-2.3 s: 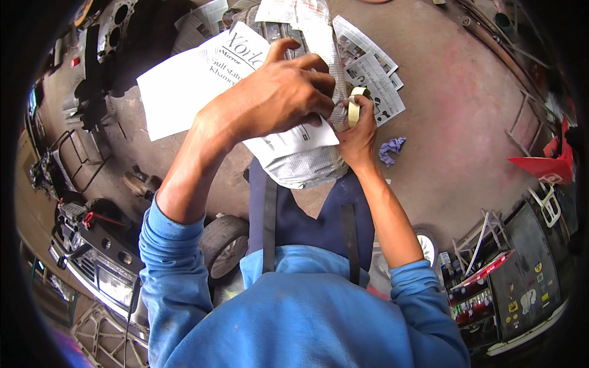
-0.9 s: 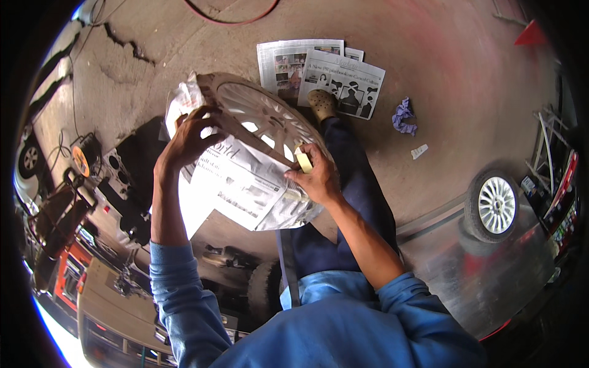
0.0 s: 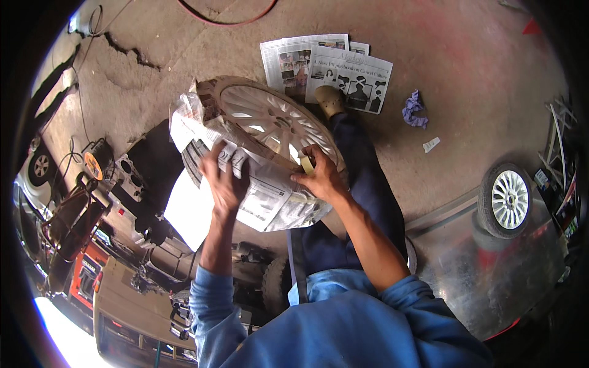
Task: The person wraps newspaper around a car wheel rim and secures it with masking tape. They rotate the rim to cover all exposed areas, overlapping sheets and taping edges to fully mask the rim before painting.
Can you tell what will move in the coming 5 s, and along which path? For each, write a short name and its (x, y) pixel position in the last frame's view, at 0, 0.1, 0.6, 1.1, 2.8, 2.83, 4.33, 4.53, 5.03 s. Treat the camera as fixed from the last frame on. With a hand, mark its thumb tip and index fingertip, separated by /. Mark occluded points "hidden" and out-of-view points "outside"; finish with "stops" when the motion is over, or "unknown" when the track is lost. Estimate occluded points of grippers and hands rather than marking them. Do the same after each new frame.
masking tape roll: (306, 164) (307, 163) (301, 136) (262, 137) (284, 140) (282, 141) (259, 138) (259, 138) (274, 147)
car wheel with tyre, partly masked: (258, 149) (258, 150) (251, 151) (247, 155) (241, 161) (242, 161) (232, 154) (233, 153) (248, 153)
left hand: (245, 159)/(232, 142) (265, 183)/(259, 161) (273, 180)/(261, 148) (249, 142)/(248, 135) (227, 151)/(206, 131) (229, 151)/(209, 132) (240, 163)/(226, 130) (244, 165)/(226, 129) (237, 158)/(224, 129)
right hand: (292, 178)/(303, 156) (292, 177)/(303, 155) (292, 146)/(293, 136) (262, 141)/(255, 134) (253, 124)/(265, 133) (249, 125)/(261, 133) (241, 135)/(244, 133) (237, 132)/(241, 135) (243, 131)/(256, 138)

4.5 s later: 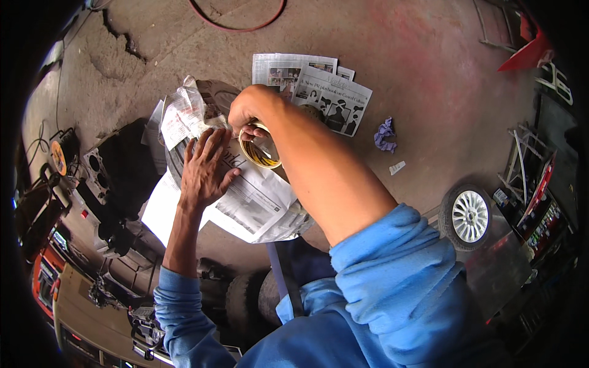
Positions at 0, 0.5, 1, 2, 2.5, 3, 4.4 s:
masking tape roll: (260, 146) (282, 156) (300, 195) (301, 190) (304, 185) (306, 182) (315, 211)
newspaper sheet with 'World' heading: (241, 193) (243, 197) (238, 193) (239, 194) (241, 194) (238, 191) (229, 190)
left hand: (243, 172)/(227, 132) (235, 164)/(224, 131) (239, 164)/(225, 131) (239, 165)/(225, 131) (238, 166)/(224, 132) (267, 196)/(264, 158) (275, 205)/(271, 166)
right hand: (237, 137)/(244, 140) (254, 135)/(264, 145) (272, 170)/(273, 175) (278, 176)/(279, 176) (283, 170)/(290, 174) (282, 174)/(289, 175) (292, 189)/(291, 192)

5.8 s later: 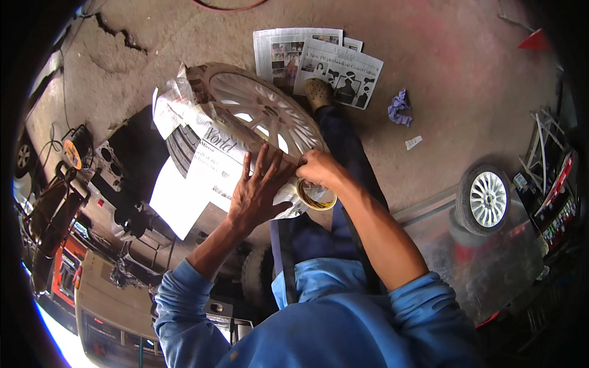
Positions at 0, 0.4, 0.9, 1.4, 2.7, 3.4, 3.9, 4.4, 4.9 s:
masking tape roll: (317, 192) (309, 198) (373, 173) (313, 227) (256, 248) (290, 193) hidden hidden hidden
car wheel with tyre, partly masked: (247, 136) (245, 140) (234, 141) (242, 159) stops
left hand: (288, 202)/(293, 164) (291, 206)/(293, 166) (321, 212)/(318, 177) (303, 234)/(302, 234) (263, 193)/(267, 193) (261, 194)/(266, 193) (258, 196)/(263, 196) stops
right hand: (298, 173)/(301, 172) (299, 172)/(300, 166) (372, 182)/(368, 173) (302, 248)/(289, 229) (252, 248)/(254, 239) (282, 197)/(291, 187) (283, 194)/(298, 186) (263, 238)/(269, 236) (278, 191)/(286, 182)

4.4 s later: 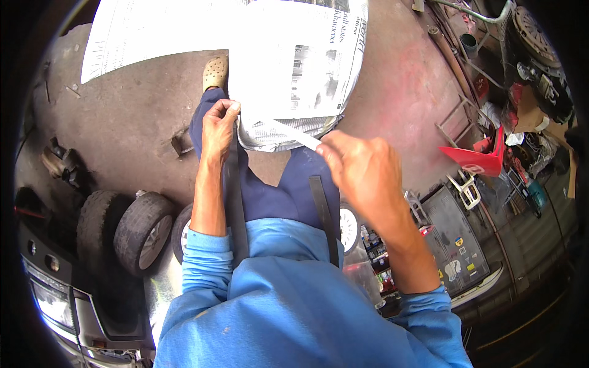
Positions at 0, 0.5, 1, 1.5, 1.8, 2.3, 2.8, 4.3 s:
left hand: (239, 103)/(239, 107) (239, 104)/(240, 107) (265, 119)/(279, 104) (272, 124)/(285, 111) (276, 120)/(281, 109) (281, 114)/(282, 106) (276, 108)/(266, 68) (312, 112)/(255, 62)
right hand: (325, 148)/(334, 149) (339, 114)/(342, 112) (336, 133)/(339, 130) (335, 136)/(343, 138) (339, 123)/(341, 123) (334, 118)/(338, 117) (333, 112)/(339, 112) (347, 124)/(356, 120)

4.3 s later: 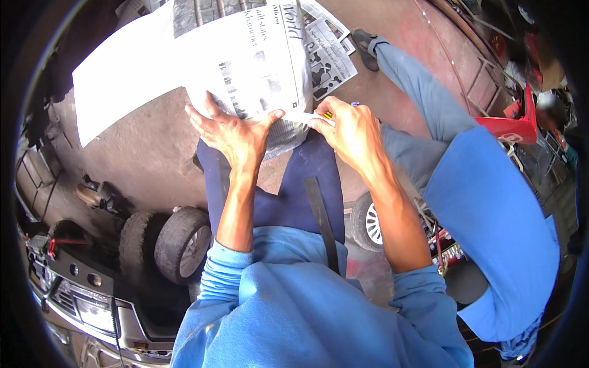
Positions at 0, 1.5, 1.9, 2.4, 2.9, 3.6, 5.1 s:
masking tape roll: (325, 118) (315, 90) (314, 87) (312, 83) (310, 80) (356, 92) (324, 43)
car wheel with tyre, partly masked: (247, 63) (247, 63) (259, 50) (257, 48) (253, 41) (245, 50) (245, 50)
large newspaper sheet with 'The' masthead: (127, 78) (127, 78) (127, 78) (127, 78) (127, 78) (112, 58) (218, 16)
left hand: (281, 115)/(200, 92) (217, 140)/(208, 126) (279, 122)/(301, 97) (279, 134)/(297, 94) (291, 146)/(300, 103) (117, 84)/(121, 76) (274, 58)/(269, 28)
right hand: (312, 121)/(324, 114) (306, 101)/(309, 90) (299, 99)/(297, 90) (303, 87)/(297, 88) (307, 78)/(313, 72) (350, 91)/(355, 85) (325, 46)/(321, 29)

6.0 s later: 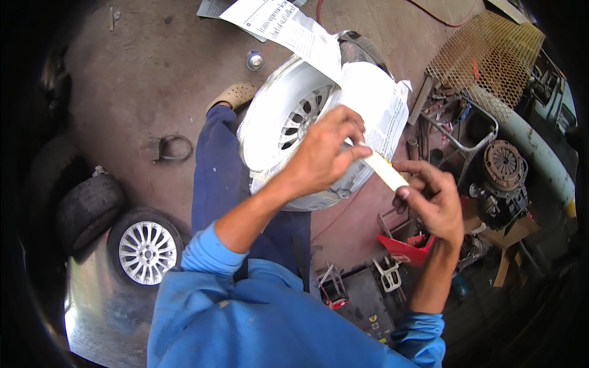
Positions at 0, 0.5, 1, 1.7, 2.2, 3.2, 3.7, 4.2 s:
masking tape roll: (396, 179) (385, 160) (390, 164) (373, 154) (387, 159) (410, 167) (391, 159) (389, 161)
large newspaper sheet with 'The' masthead: (368, 103) (368, 103) (368, 103) (367, 104) (395, 108) (401, 126) stops
left hand: (366, 154)/(355, 148) (309, 120)/(304, 128) (313, 126)/(307, 131) (316, 130)/(307, 128) (345, 167)/(355, 138) (329, 170)/(337, 132) stops
right hand: (396, 187)/(395, 164) (369, 145)/(379, 150) (370, 146)/(381, 146) (367, 145)/(378, 139) (368, 142)/(374, 136) (407, 161)/(408, 160) (389, 151)/(385, 147) (388, 149)/(385, 148)

